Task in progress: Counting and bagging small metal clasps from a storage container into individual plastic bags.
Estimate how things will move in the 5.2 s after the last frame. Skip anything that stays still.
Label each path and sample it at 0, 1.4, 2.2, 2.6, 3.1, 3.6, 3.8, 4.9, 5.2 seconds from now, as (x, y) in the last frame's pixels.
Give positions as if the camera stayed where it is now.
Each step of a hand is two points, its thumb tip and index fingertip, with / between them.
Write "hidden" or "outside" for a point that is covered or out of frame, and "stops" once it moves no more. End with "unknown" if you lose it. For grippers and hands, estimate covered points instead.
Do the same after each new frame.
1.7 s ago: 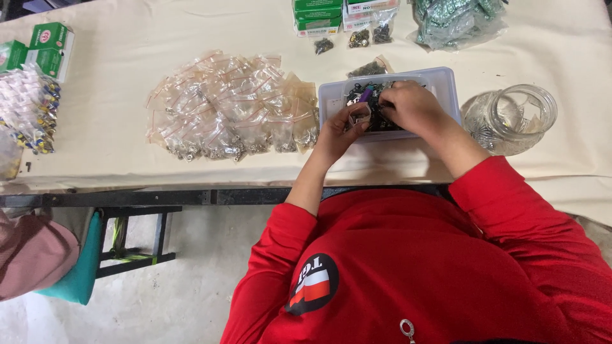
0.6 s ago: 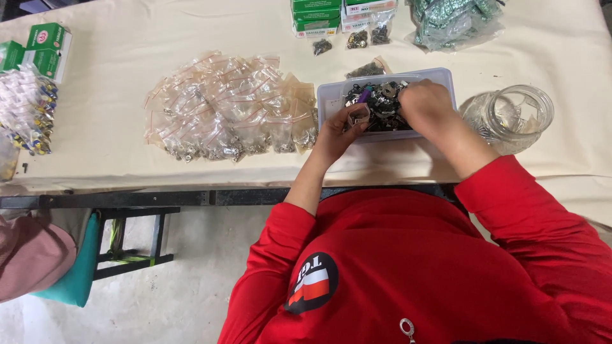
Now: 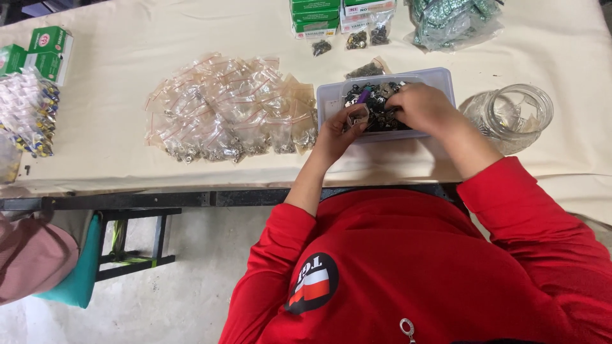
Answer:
right hand: (398, 113)/(391, 108) (428, 48)/(427, 56) (406, 97)/(407, 96) (409, 95)/(408, 96) (404, 82)/(398, 82) (385, 77)/(377, 74) (385, 87)/(380, 90) (369, 85)/(360, 85) (388, 91)/(373, 92)

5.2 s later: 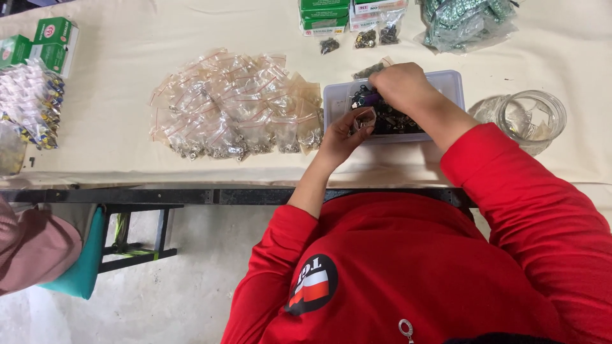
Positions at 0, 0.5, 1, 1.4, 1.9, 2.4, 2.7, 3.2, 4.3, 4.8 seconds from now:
handful of silver metal clasps: hidden (381, 104) (383, 105) (385, 105) (369, 118) (393, 96) (382, 102) hidden hidden hidden
left hand: (371, 129)/(370, 110) (377, 139)/(376, 112) (377, 141)/(375, 115) (380, 138)/(376, 113) (379, 133)/(374, 110) (373, 133)/(373, 111) (380, 133)/(376, 109) (379, 132)/(371, 123) (381, 132)/(373, 110) (379, 133)/(376, 105)
right hand: (397, 92)/(382, 92) (388, 109)/(383, 106) (372, 121)/(373, 119) (391, 108)/(378, 89) (373, 115)/(364, 109) (393, 96)/(380, 76) (383, 109)/(365, 97) (365, 114)/(351, 121) (370, 104)/(350, 88) (388, 115)/(374, 112)

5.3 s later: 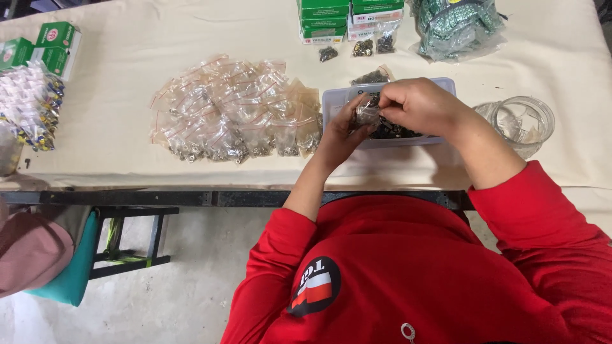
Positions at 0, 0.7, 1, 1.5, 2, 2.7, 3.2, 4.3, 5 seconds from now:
small clear zip bag: (367, 113) (382, 36) (363, 40) (369, 41) (368, 52) stops
small clear zip bag: hidden hidden hidden hidden (388, 39) (393, 35) (379, 91) hidden (371, 153)
left hand: (372, 125)/(365, 92) (381, 158)/(391, 121) (381, 161)/(391, 122) (380, 164)/(391, 122) (379, 165)/(391, 125) (380, 166)/(391, 128) (377, 115)/(351, 73) (377, 139)/(385, 128) (373, 157)/(388, 133)
right hand: (384, 112)/(388, 114) (393, 24)/(391, 20) (374, 32)/(374, 26) (387, 30)/(382, 20) (395, 27)/(396, 29) (398, 20)/(396, 25) (397, 75)/(390, 77) (379, 142)/(370, 138) (382, 141)/(367, 145)

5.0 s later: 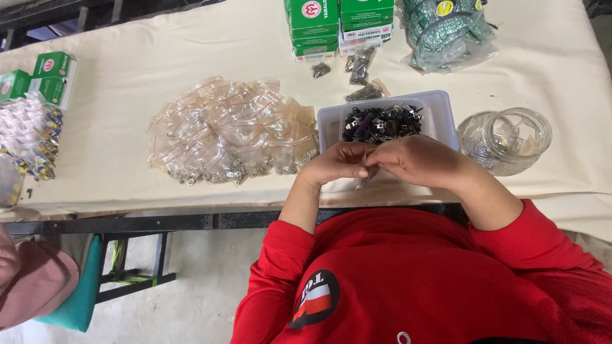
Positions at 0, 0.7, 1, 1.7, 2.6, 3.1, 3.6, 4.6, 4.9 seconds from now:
small clear zip bag: (368, 173) (359, 131) (363, 136) (361, 135) (358, 137) (359, 137) (357, 137) (350, 131) (346, 131)
left hand: (371, 177)/(385, 151) (367, 141)/(363, 121) (373, 150)/(367, 122) (371, 145)/(367, 121) (365, 149)/(359, 122) (366, 149)/(359, 122) (364, 149)/(357, 121) (358, 140)/(349, 115) (352, 139)/(343, 114)
right hand: (379, 162)/(364, 166) (412, 135)/(412, 139) (403, 135)/(403, 134) (398, 121)/(395, 121) (396, 131)/(397, 127) (412, 107)/(402, 101) (387, 129)/(385, 125) (375, 128)/(374, 125) (379, 127)/(381, 125)

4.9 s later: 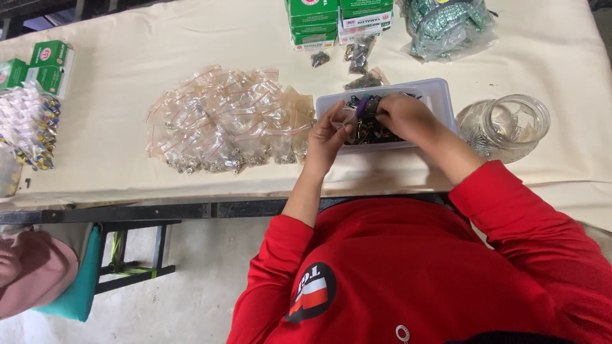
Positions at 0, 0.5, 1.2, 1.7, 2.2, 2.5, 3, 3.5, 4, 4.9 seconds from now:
handful of silver metal clasps: hidden (420, 107) (414, 110) (410, 112) hidden hidden hidden (403, 116) hidden hidden
right hand: (377, 116)/(380, 114) (411, 88)/(410, 93) (393, 110)/(390, 107) (405, 103)/(395, 98) (394, 111)/(389, 111) (389, 126)/(384, 121) (381, 135)/(381, 131) (394, 107)/(391, 106) (380, 122)/(377, 119) (377, 119)/(370, 116)

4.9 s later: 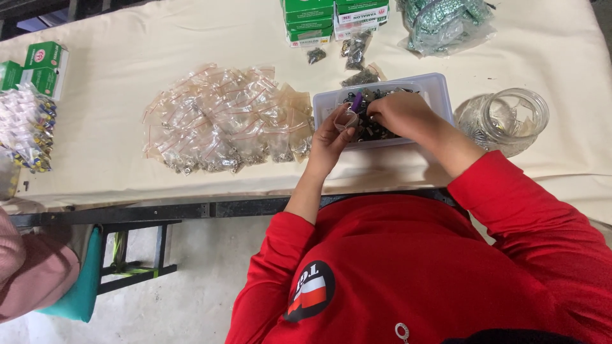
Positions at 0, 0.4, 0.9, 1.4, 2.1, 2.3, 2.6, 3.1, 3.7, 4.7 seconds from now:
right hand: (375, 116)/(368, 113) (402, 95)/(410, 105) (382, 115)/(384, 116) (398, 93)/(400, 93) (381, 114)/(382, 115) (385, 113)/(389, 116) (394, 92)/(392, 93) (373, 117)/(375, 113) (400, 81)/(399, 87) (392, 112)/(391, 118)

